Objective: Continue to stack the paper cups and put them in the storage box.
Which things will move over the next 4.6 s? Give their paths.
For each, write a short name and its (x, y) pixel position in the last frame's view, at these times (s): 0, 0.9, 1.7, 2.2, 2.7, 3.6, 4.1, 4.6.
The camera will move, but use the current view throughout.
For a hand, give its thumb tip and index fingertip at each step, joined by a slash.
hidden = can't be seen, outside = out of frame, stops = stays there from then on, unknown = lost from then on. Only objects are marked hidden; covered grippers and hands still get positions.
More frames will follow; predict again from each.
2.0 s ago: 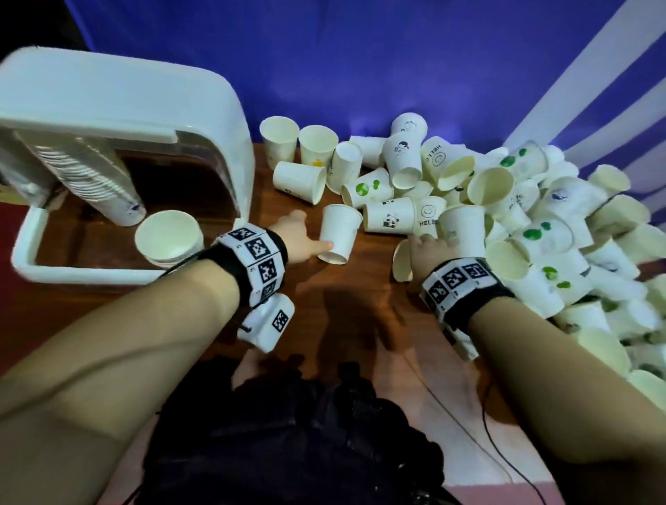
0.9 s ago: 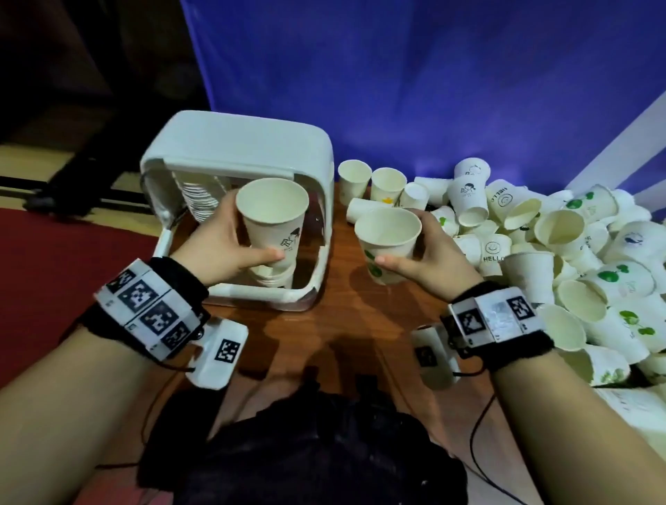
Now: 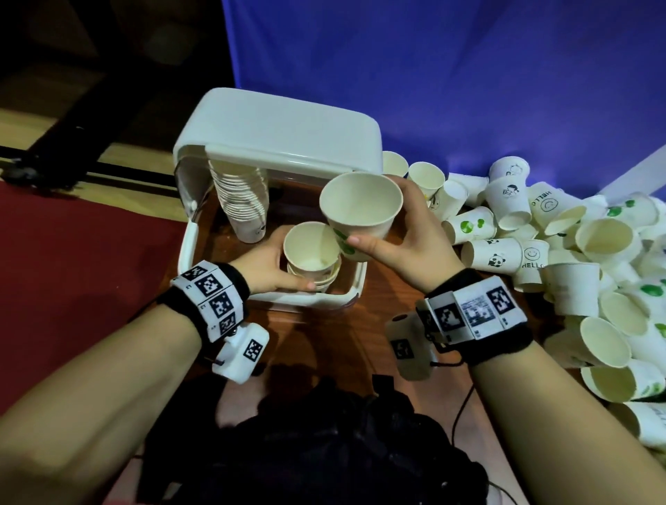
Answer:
stack of nested paper cups: (315, 279) (318, 270) (315, 255) (315, 255) (315, 255) (315, 255) (315, 255) (312, 273)
paper cup with green print: (360, 213) (319, 253) hidden hidden hidden hidden hidden hidden
white paper cup with small print: (402, 212) (402, 212) (402, 212) (419, 216) (433, 231) (312, 228) (320, 244) hidden
paper cup with girl drawing: (509, 202) (509, 202) (509, 202) (502, 190) (530, 196) (420, 228) (391, 214) (332, 228)
left hand: (322, 287)/(305, 231) (307, 290)/(301, 230) (449, 251)/(443, 216) (409, 225)/(418, 192) (430, 245)/(425, 212) (319, 256)/(301, 200) (322, 273)/(309, 216) (314, 288)/(307, 229)
right hand: (349, 236)/(373, 180) (332, 287)/(350, 226) (534, 256)/(534, 244) (498, 204)/(510, 185) (528, 205)/(545, 197) (397, 254)/(428, 204) (369, 243)/(397, 189) (317, 261)/(345, 205)

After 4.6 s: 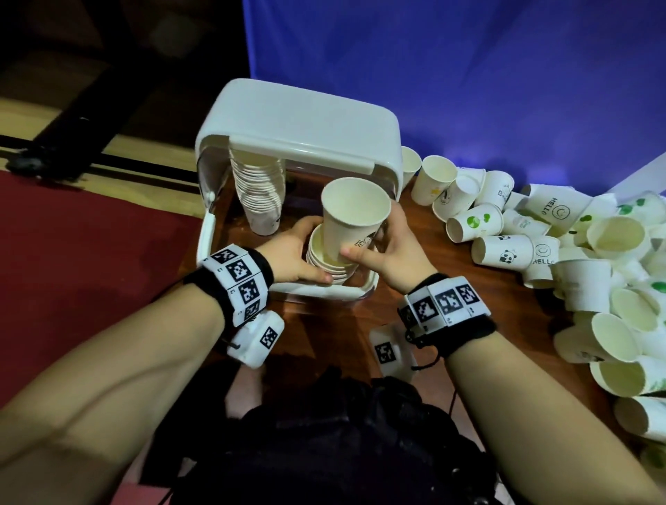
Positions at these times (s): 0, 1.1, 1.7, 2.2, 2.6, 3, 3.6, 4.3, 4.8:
stack of nested paper cups: (329, 264) (333, 248) (333, 248) (333, 248) (333, 248) (333, 248) (329, 258) (339, 246) (339, 246)
paper cup with panda print: (503, 252) (503, 252) (512, 255) (498, 208) (338, 189) (336, 215) hidden hidden hidden
paper cup with green leaves: hidden hidden hidden (568, 237) (465, 228) (442, 211) (342, 220) hidden hidden
left hand: (331, 280)/(323, 221) (487, 277)/(486, 233) (506, 270)/(507, 234) (516, 232)/(493, 173) (371, 219)/(323, 148) (340, 247)/(321, 187) (338, 276)/(323, 222) (404, 264)/(400, 197) (495, 239)/(478, 211)
right hand: (338, 252)/(364, 198) (565, 275)/(602, 250) (552, 268)/(589, 251) (564, 235)/(597, 194) (454, 235)/(474, 192) (428, 222)/(461, 171) (331, 239)/(348, 175) (463, 254)/(484, 227) unknown

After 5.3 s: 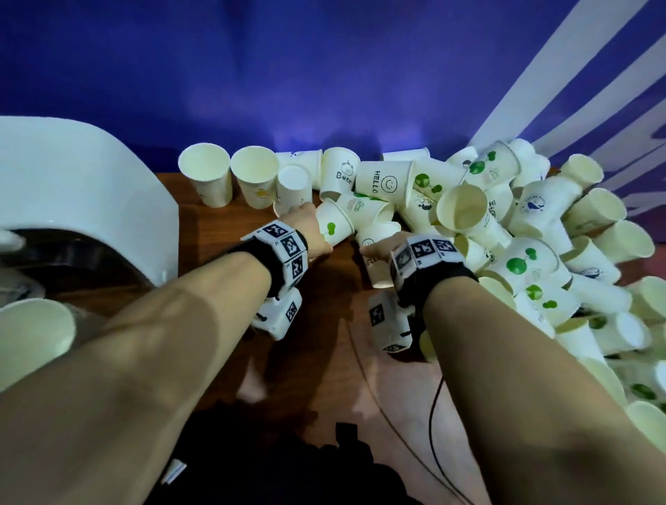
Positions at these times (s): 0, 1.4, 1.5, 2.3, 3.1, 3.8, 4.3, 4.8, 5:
stack of nested paper cups: (40, 335) (40, 335) (50, 362) (21, 386) (22, 352) stops
paper cup with green globe print: (331, 222) (82, 293) (98, 302) hidden hidden hidden hidden hidden hidden
paper cup with HELLO smiley: (378, 250) (119, 262) (89, 258) (53, 294) hidden hidden hidden hidden hidden
paper cup with green circles: (366, 209) (366, 209) (366, 209) (366, 209) (366, 209) (241, 252) (259, 258) outside outside
paper cup with HELLO smiley: (384, 181) (384, 181) (384, 181) (384, 181) (384, 181) (356, 222) (338, 215) (158, 250) (17, 309)
left hand: (330, 247)/(308, 213) (38, 385)/outside (49, 388)/(11, 298) (12, 422)/(38, 307) (62, 456)/(46, 300) (256, 275)/(218, 245) (274, 279)/(241, 226) outside outside
right hand: (376, 245)/(387, 246) outside/(65, 255) outside/(29, 252) outside/(5, 289) (261, 305)/(256, 318) (351, 245)/(377, 214) (334, 252)/(359, 213) (148, 332)/(158, 213) outside

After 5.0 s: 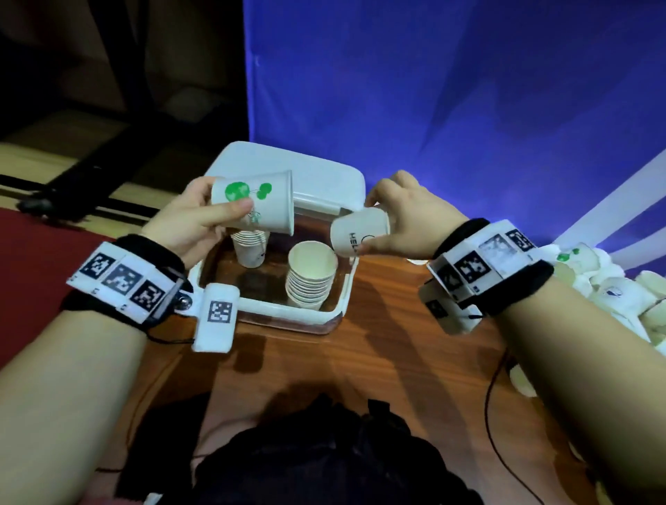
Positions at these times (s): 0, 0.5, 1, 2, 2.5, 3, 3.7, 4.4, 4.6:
paper cup with green circles: (255, 202) (213, 209) (262, 227) (311, 253) hidden hidden hidden hidden hidden
paper cup with HELLO smiley: (359, 232) (301, 248) (314, 258) hidden hidden hidden hidden hidden hidden
white paper cup: hidden hidden (547, 367) (547, 367) (547, 367) (553, 367) (539, 366) (521, 337) (508, 310)
paper cup with cartoon face: hidden hidden (576, 350) (576, 350) (576, 350) (576, 350) (568, 348) (561, 346) (571, 328)
left hand: (255, 206)/(246, 184) (200, 212)/(206, 201) (262, 256)/(258, 214) (312, 280)/(304, 229) (409, 307)/(413, 271) (557, 396)/(535, 330) (553, 394)/(527, 332) (532, 357)/(507, 313) (519, 332)/(495, 281)
right hand: (357, 249)/(366, 204) (274, 266)/(277, 224) (304, 302)/(324, 254) (300, 298)/(324, 259) (427, 322)/(427, 305) (600, 374)/(610, 342) (530, 343)/(544, 321) (567, 350)/(567, 351) (580, 333)/(585, 335)

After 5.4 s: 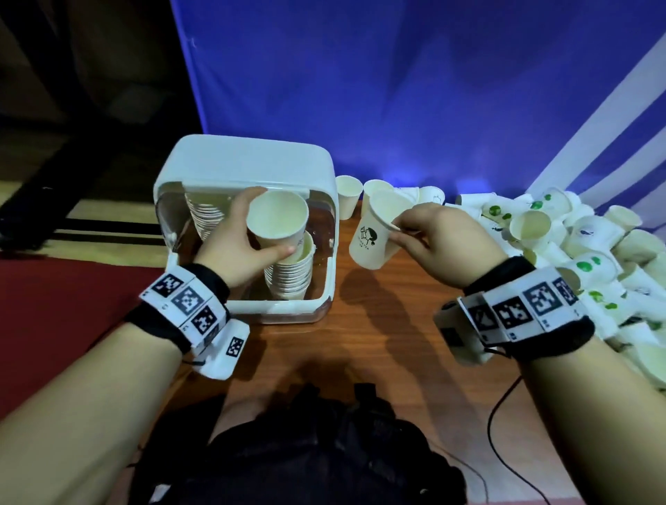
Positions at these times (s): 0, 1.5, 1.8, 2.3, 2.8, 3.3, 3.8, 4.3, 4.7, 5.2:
stack of nested paper cups: (290, 271) (290, 260) (284, 257) (271, 236) (266, 227) (265, 222) stops
paper cup with cartoon face: (379, 229) (291, 242) hidden hidden hidden hidden hidden hidden hidden hidden
paper cup with yellow print: (376, 188) (376, 188) (376, 188) (376, 188) (376, 188) (376, 188) (376, 188) (382, 198) (414, 192) (320, 239)
paper cup with blue logo: (399, 213) (399, 213) (399, 213) (399, 213) (399, 213) (399, 213) (399, 213) (396, 214) (436, 214) (417, 226)
left hand: (292, 246)/(264, 188) (288, 284)/(264, 241) (282, 288)/(263, 261) (269, 258)/(255, 240) (267, 250)/(254, 242) (297, 254)/(296, 247) (395, 214)/(382, 191) (379, 212)/(380, 181) (412, 206)/(412, 173) (329, 262)/(311, 196)
right hand: (388, 231)/(390, 231) (317, 256)/(319, 227) (292, 282)/(304, 260) (274, 259)/(283, 245) (269, 246)/(277, 230) (345, 257)/(341, 254) (434, 220)/(439, 202) (396, 214)/(399, 195) (443, 217)/(453, 196) (417, 237)/(422, 226)

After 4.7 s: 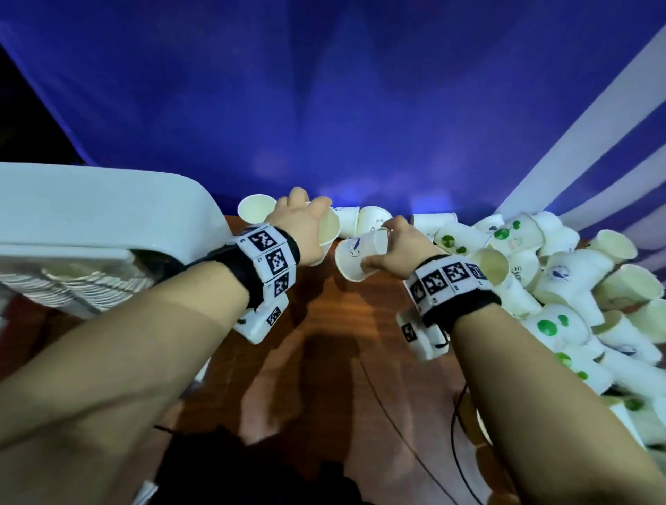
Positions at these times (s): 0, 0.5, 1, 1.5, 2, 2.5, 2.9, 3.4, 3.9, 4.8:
paper cup with yellow print: (324, 231) (104, 347) (108, 349) (149, 344) (141, 343) (157, 354) (151, 362) (93, 407) hidden hidden
paper cup with blue logo: (360, 255) (294, 300) (261, 322) (182, 315) (161, 318) (143, 322) (151, 337) (94, 377) hidden hidden
paper cup with small smiley: (256, 209) (256, 209) (256, 209) (256, 209) (256, 209) (256, 209) (256, 209) (256, 209) (250, 207) (301, 232)
paper cup with black lettering: (373, 220) (373, 220) (373, 220) (373, 220) (373, 220) (373, 220) (373, 220) (373, 220) (373, 220) (386, 228)
left hand: (319, 250)/(326, 203) (117, 382)/(108, 272) (112, 381)/(103, 301) (146, 375)/(151, 309) (157, 376)/(152, 309) (154, 379)/(155, 322) (146, 378)/(146, 307) (119, 366)/(133, 318) (293, 234)/(280, 207) (298, 215)/(296, 213)
right hand: (363, 263)/(384, 231) (277, 327)/(313, 290) (218, 389)/(267, 320) (149, 368)/(201, 304) (108, 372)/(180, 307) (130, 372)/(168, 309) (149, 376)/(183, 303) (271, 341)/(277, 323) (390, 232)/(392, 222) (402, 219)/(399, 221)

